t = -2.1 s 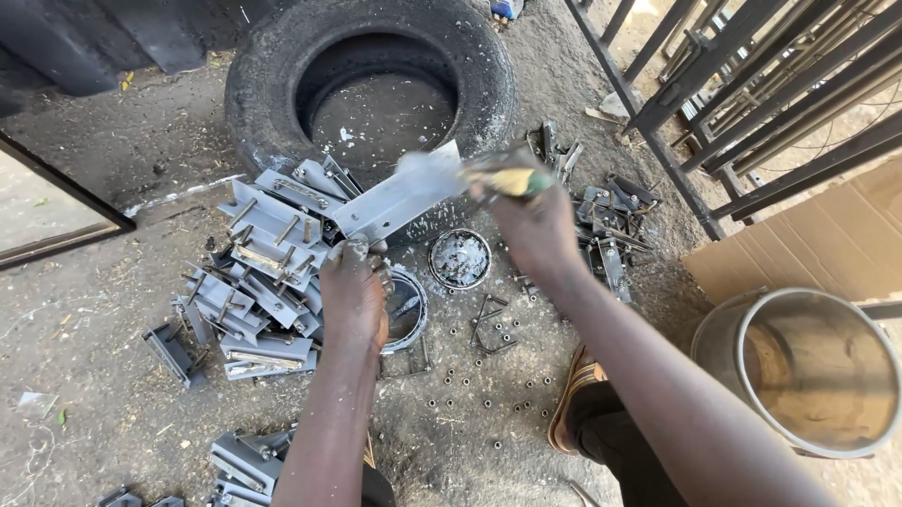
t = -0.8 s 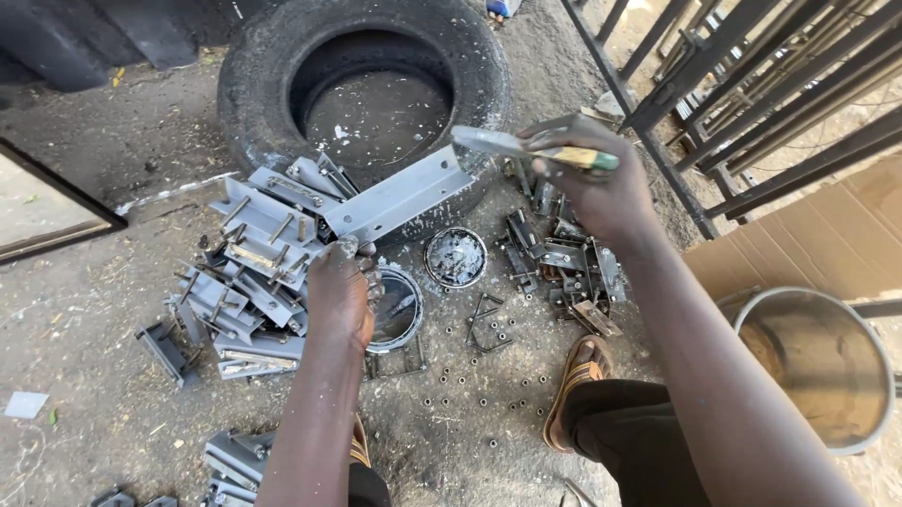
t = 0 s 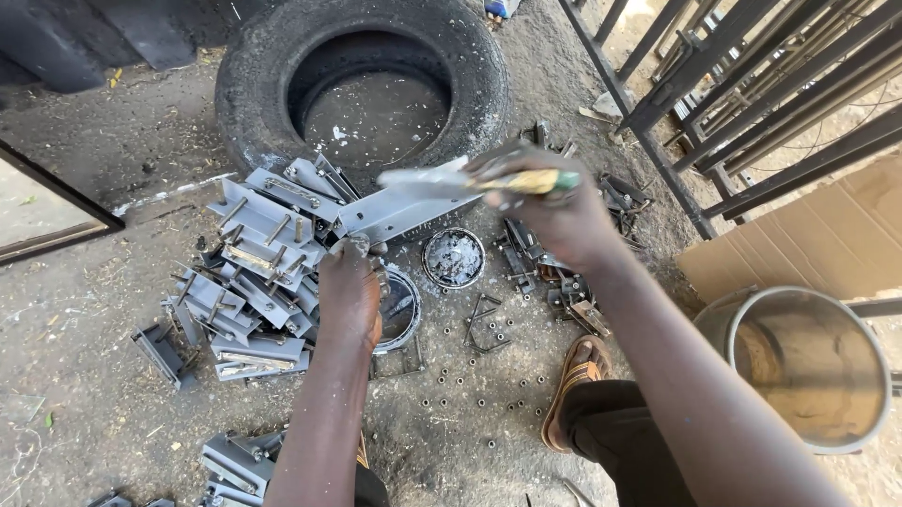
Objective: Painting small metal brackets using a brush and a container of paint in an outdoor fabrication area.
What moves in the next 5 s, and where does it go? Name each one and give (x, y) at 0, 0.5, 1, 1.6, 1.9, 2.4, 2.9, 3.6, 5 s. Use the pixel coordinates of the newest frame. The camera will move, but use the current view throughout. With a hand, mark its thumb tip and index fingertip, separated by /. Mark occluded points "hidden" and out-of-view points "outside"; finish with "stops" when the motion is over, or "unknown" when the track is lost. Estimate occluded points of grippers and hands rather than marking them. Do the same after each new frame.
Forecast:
paintbrush with green-tipped handle: (479, 182) (447, 204) (474, 175) (428, 212) (417, 221) (427, 211) (512, 161) (463, 214) (564, 164)
grey angle bracket with holes: (406, 204) (403, 214) (415, 214) (411, 228) (408, 230) (413, 231) (404, 209) (410, 204) (445, 224)
left hand: (357, 258)/(380, 264) (364, 249)/(391, 249) (366, 251)/(389, 249) (362, 246)/(382, 241) (369, 249)/(393, 252) (373, 251)/(377, 242) (348, 243)/(349, 231) (362, 248)/(358, 235) (372, 233)/(377, 216)
right hand: (473, 197)/(468, 178) (446, 222)/(441, 208) (477, 189)/(467, 173) (442, 230)/(421, 219) (439, 233)/(417, 226) (445, 227)/(426, 213) (520, 167)/(512, 148) (463, 219)/(452, 208) (569, 152)/(562, 148)

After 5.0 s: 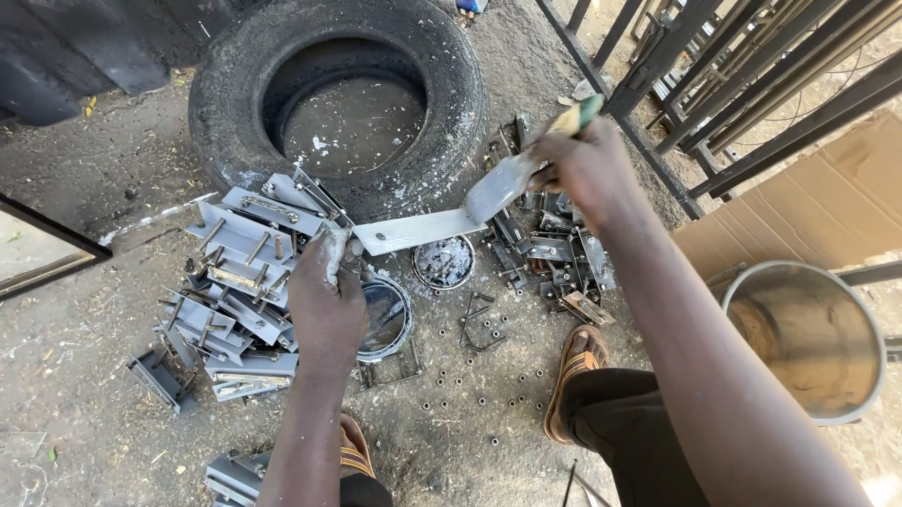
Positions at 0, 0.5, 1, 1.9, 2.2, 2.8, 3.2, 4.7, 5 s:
paintbrush with green-tipped handle: (533, 159) (480, 183) (478, 189) (412, 281) (426, 268) (432, 283) (504, 230) (497, 250) (519, 228)
grey angle bracket with holes: (419, 230) (421, 238) (365, 236) (397, 257) (408, 283) (434, 300) (422, 277) (400, 203) (396, 186)
square metal U-bolt: (471, 304) (471, 304) (471, 304) (471, 304) (471, 304) (471, 304) (471, 304) (467, 224) (484, 181)
left hand: (345, 244)/(350, 226) (351, 275)/(355, 235) (315, 277)/(333, 275) (379, 283)/(386, 292) (405, 287)/(399, 276) (426, 312)/(415, 308) (406, 306)/(406, 306) (377, 264)/(390, 256) (380, 247)/(386, 243)
right hand: (537, 147)/(530, 143) (489, 167)/(487, 165) (484, 206)/(475, 188) (420, 284)/(415, 278) (438, 275)/(436, 273) (442, 283)/(435, 283) (501, 245)/(503, 241) (473, 231)/(474, 225) (504, 180)/(493, 173)

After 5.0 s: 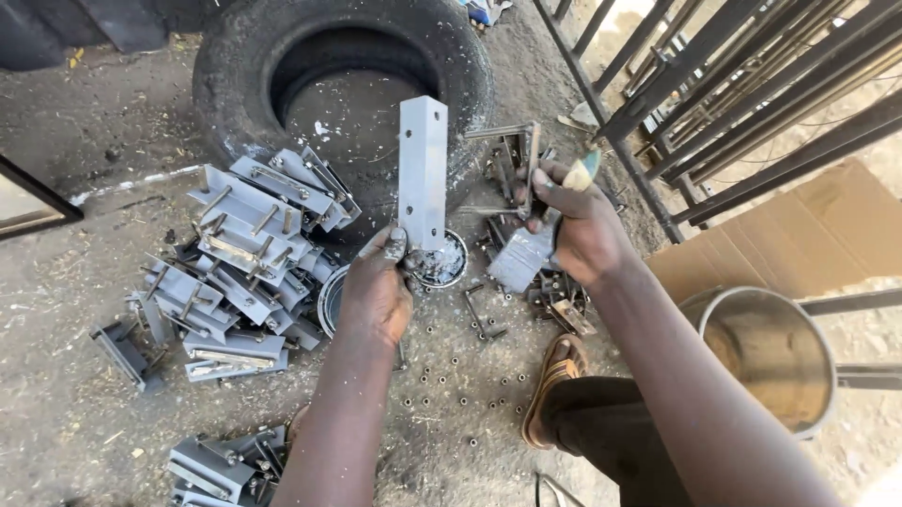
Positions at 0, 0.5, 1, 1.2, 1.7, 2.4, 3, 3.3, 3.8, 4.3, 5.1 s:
paintbrush with green-tipped handle: (543, 225) (515, 218) (503, 219) (499, 222) (508, 176) (511, 224) (468, 270) (489, 223) (474, 243) (375, 295) hidden
grey angle bracket with holes: (423, 173) (432, 176) (433, 178) (445, 178) (447, 209) (480, 274) (468, 300) (448, 309) (341, 282) (297, 283) (258, 271)
square metal U-bolt: (530, 172) (518, 128) (481, 143) (476, 144) (467, 188) (528, 263) (513, 284) (470, 299) (347, 293) (184, 286) (75, 294)
left hand: (399, 232)/(406, 229) (411, 238)/(408, 224) (411, 253)/(409, 232) (416, 254)/(416, 233) (407, 262)/(412, 241) (439, 324)/(439, 306) (439, 324)/(437, 328) (417, 322)/(423, 331) (349, 293)/(342, 293) (268, 303)/(261, 306) (231, 300)/(236, 299)
right hand: (535, 178)/(522, 170) (504, 172)/(495, 167) (488, 175)/(480, 173) (471, 189)/(469, 184) (487, 184)/(493, 177) (504, 252)/(510, 249) (478, 256)/(460, 267) (485, 225)/(470, 213) (461, 231)/(469, 226) (373, 282)/(368, 278) (382, 317)/(391, 314)

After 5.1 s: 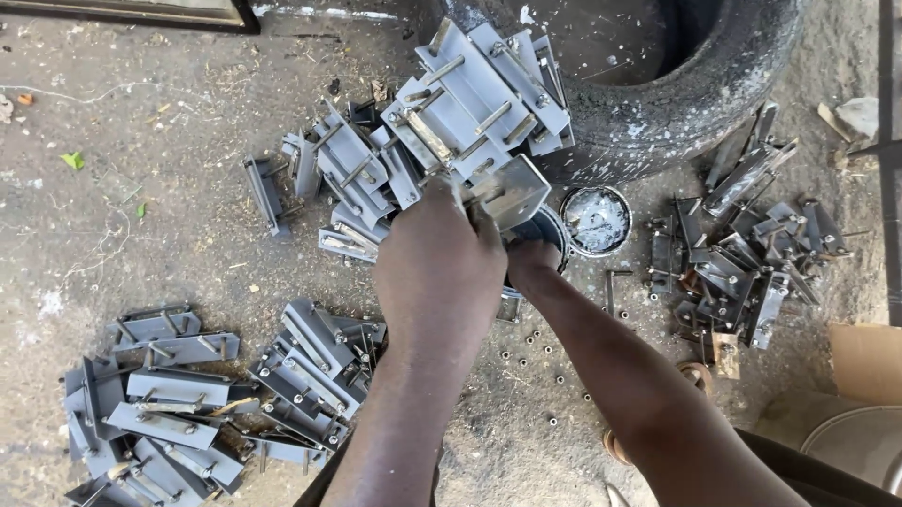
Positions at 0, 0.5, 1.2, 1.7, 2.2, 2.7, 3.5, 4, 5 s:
paintbrush with green-tipped handle: hidden hidden (561, 274) (590, 276) (634, 268) (707, 254) (772, 272) (804, 266) outside
grey angle bracket with holes: (510, 193) (531, 187) (554, 179) (564, 176) (621, 177) (640, 188) (594, 232) (599, 233) (650, 238)
square metal U-bolt: (472, 197) hidden hidden (528, 185) (581, 189) (601, 198) (567, 230) (561, 233) (610, 232)
left hand: (473, 218)/(464, 214) (497, 219)/(482, 208) (504, 212)/(495, 183) (521, 211)/(498, 181) (581, 203)/(560, 188) (593, 216)/(581, 200) (626, 276)/(624, 260) (628, 272)/(628, 260) (614, 242)/(611, 220)
right hand: (512, 261)/(521, 261) (528, 240)/(551, 261) (567, 282)/(567, 268) (607, 281)/(599, 268) (560, 275)/(560, 273) (720, 261)/(706, 261) (789, 282)/(773, 266) (816, 280)/(807, 262) outside

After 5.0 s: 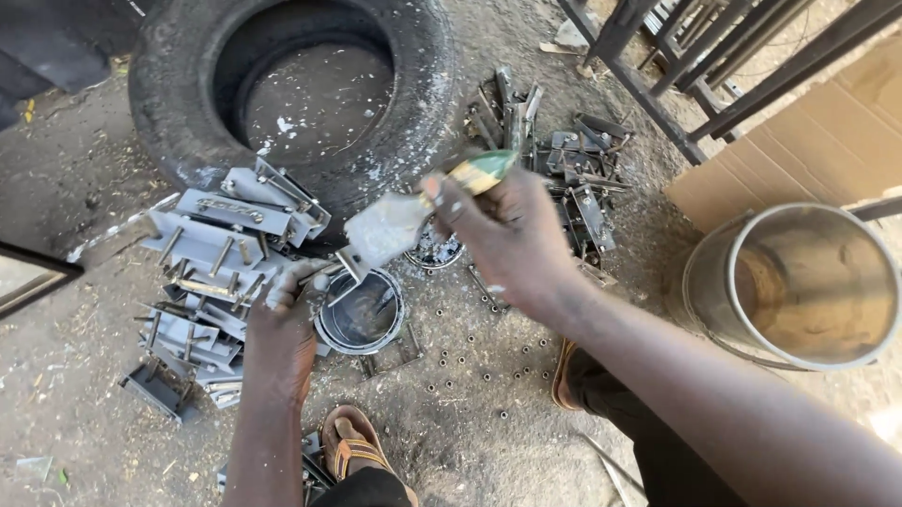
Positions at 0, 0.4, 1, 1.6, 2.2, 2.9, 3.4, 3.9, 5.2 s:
paintbrush with green-tipped handle: (426, 201) (418, 201) (403, 202) (395, 194) (426, 169) (457, 185) (499, 277) (485, 288) (414, 277)
grey angle bracket with holes: (358, 261) (359, 262) (344, 261) (334, 280) (346, 284) (354, 309) (334, 287) (323, 297) (327, 268)
square metal U-bolt: (321, 277) (322, 279) (306, 277) (300, 276) (314, 287) (326, 313) (304, 287) (291, 295) (288, 246)
square metal U-bolt: (486, 294) (486, 294) (486, 294) (486, 294) (486, 294) (486, 294) (486, 294) (475, 280) (366, 303)
left hand: (323, 285)/(323, 267) (329, 292)/(331, 264) (315, 283)/(314, 264) (303, 284)/(306, 262) (317, 306)/(328, 289) (328, 318)/(332, 315) (296, 306)/(313, 294) (287, 312)/(256, 302) (292, 262)/(298, 249)
right hand: (440, 184)/(430, 199) (417, 195)/(410, 211) (410, 210)/(389, 198) (411, 185)/(388, 188) (440, 150)/(428, 154) (452, 207)/(452, 196) (493, 291)/(504, 282) (495, 294)/(488, 294) (389, 308)/(384, 294)

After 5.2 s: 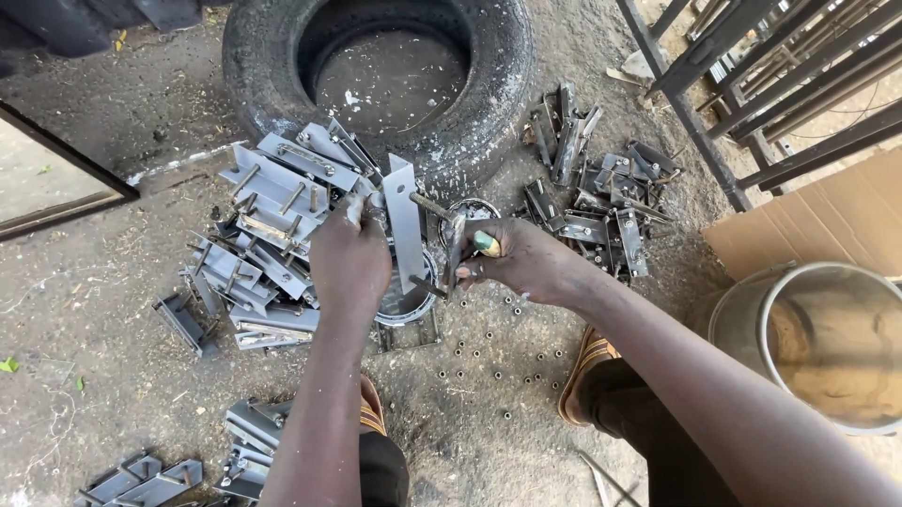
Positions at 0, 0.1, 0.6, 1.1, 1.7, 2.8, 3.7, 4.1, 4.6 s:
paintbrush with green-tipped handle: (486, 245) (487, 246) (480, 239) (481, 230) (450, 239) (377, 324) (433, 304) (621, 304) (617, 247)
grey angle bracket with holes: (403, 224) (402, 224) (410, 221) (425, 221) (414, 237) (313, 331) hidden hidden hidden
square metal U-bolt: (451, 253) (450, 256) (441, 247) (436, 245) (408, 258) (249, 350) hidden hidden hidden
rusty metal bracket: (614, 293) (614, 293) (614, 293) (614, 293) (614, 293) (614, 293) (614, 293) (603, 286) (588, 279)
left hand: (377, 209)/(378, 202) (374, 210)/(374, 200) (383, 214)/(387, 207) (397, 215)/(404, 218) (386, 234)/(388, 231) (83, 264)/(125, 254) (142, 222)/(176, 222) (381, 192)/(381, 191) (428, 205)/(434, 214)
right hand: (458, 269)/(454, 256) (459, 272)/(453, 265) (447, 264)/(446, 252) (448, 253)/(467, 246) (416, 259)/(438, 207) (300, 346)/(335, 311) (388, 268)/(396, 271) (571, 280)/(589, 266) (603, 256)/(605, 252)

